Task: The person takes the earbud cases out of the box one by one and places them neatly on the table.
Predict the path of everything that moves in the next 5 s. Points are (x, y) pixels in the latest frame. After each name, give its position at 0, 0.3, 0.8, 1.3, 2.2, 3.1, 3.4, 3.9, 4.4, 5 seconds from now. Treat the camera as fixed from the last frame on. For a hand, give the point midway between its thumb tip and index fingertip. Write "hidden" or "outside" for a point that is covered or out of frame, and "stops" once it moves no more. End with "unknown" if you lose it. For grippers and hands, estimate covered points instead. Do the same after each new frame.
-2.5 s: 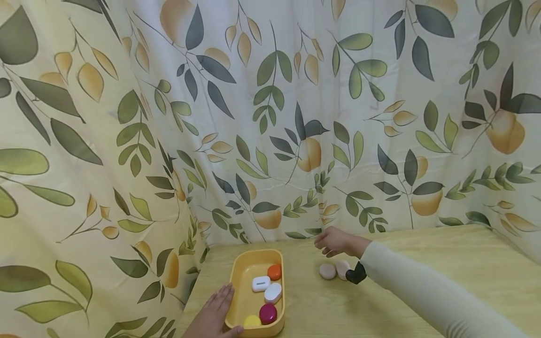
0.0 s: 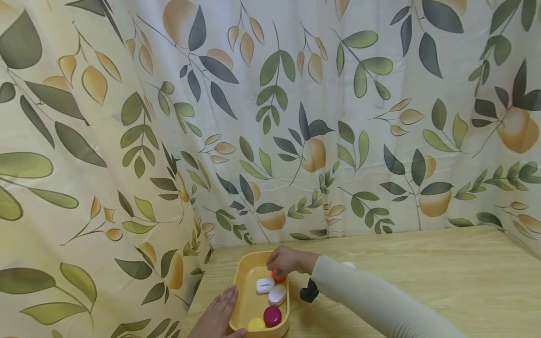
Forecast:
white rectangular earbud case with dark marking: (265, 284) (265, 284) (265, 284) (265, 285) (260, 288) (254, 290) (252, 290) stops
right hand: (276, 268) (273, 272) (271, 278) (272, 282) (271, 285) unknown

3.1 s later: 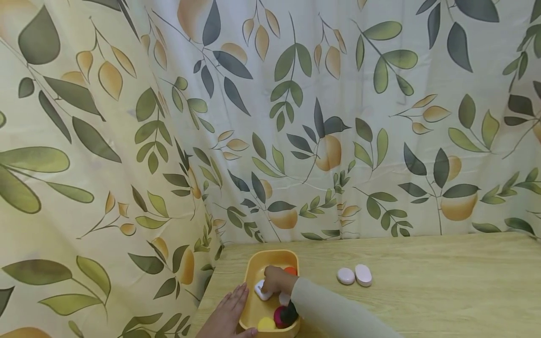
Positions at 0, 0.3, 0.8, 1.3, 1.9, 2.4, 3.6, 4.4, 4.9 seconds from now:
white rectangular earbud case with dark marking: (264, 289) (263, 290) (262, 291) (259, 292) (259, 290) (262, 289) (267, 287) (279, 279) (288, 277)

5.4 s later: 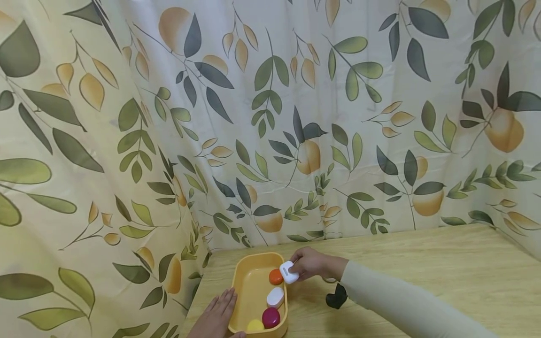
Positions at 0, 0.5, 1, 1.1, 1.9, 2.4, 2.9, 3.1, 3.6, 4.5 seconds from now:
white rectangular earbud case with dark marking: (289, 272) (297, 270) (307, 268) (308, 268) (317, 266) (326, 265) (335, 263) (339, 261) (349, 259) (361, 264)
right hand: (298, 269) (307, 266) (316, 265) (317, 264) (327, 264) (336, 263) (345, 260) (349, 258) (359, 256) (372, 261)

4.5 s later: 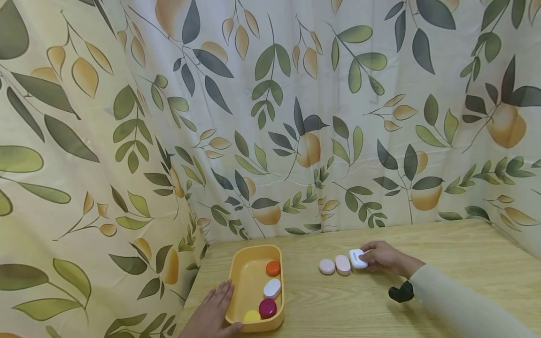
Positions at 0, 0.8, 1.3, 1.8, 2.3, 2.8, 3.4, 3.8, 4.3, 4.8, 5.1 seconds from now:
right hand: (369, 255) (369, 260) (368, 260) (369, 262) (371, 263) (371, 261) (368, 251) (357, 246) (339, 245) (330, 247) (330, 247)

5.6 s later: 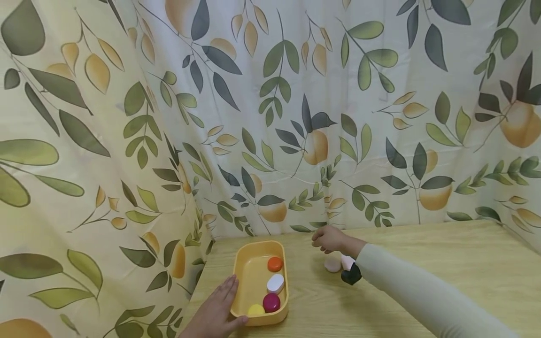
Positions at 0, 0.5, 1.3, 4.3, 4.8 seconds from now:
right hand: (322, 242) (299, 244) (281, 249) unknown

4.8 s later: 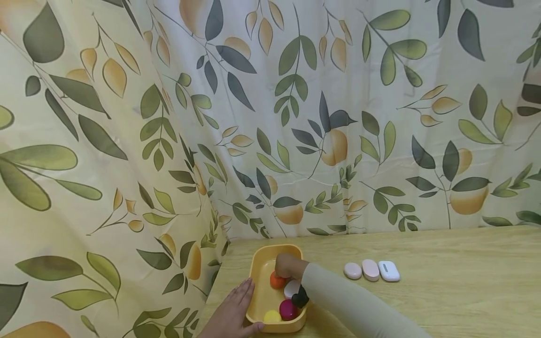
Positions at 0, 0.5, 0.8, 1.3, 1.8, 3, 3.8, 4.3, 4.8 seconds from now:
round orange earbud case: hidden (276, 277) (275, 272) (277, 271) (280, 271) (295, 269) (317, 266) (330, 266) (339, 265)

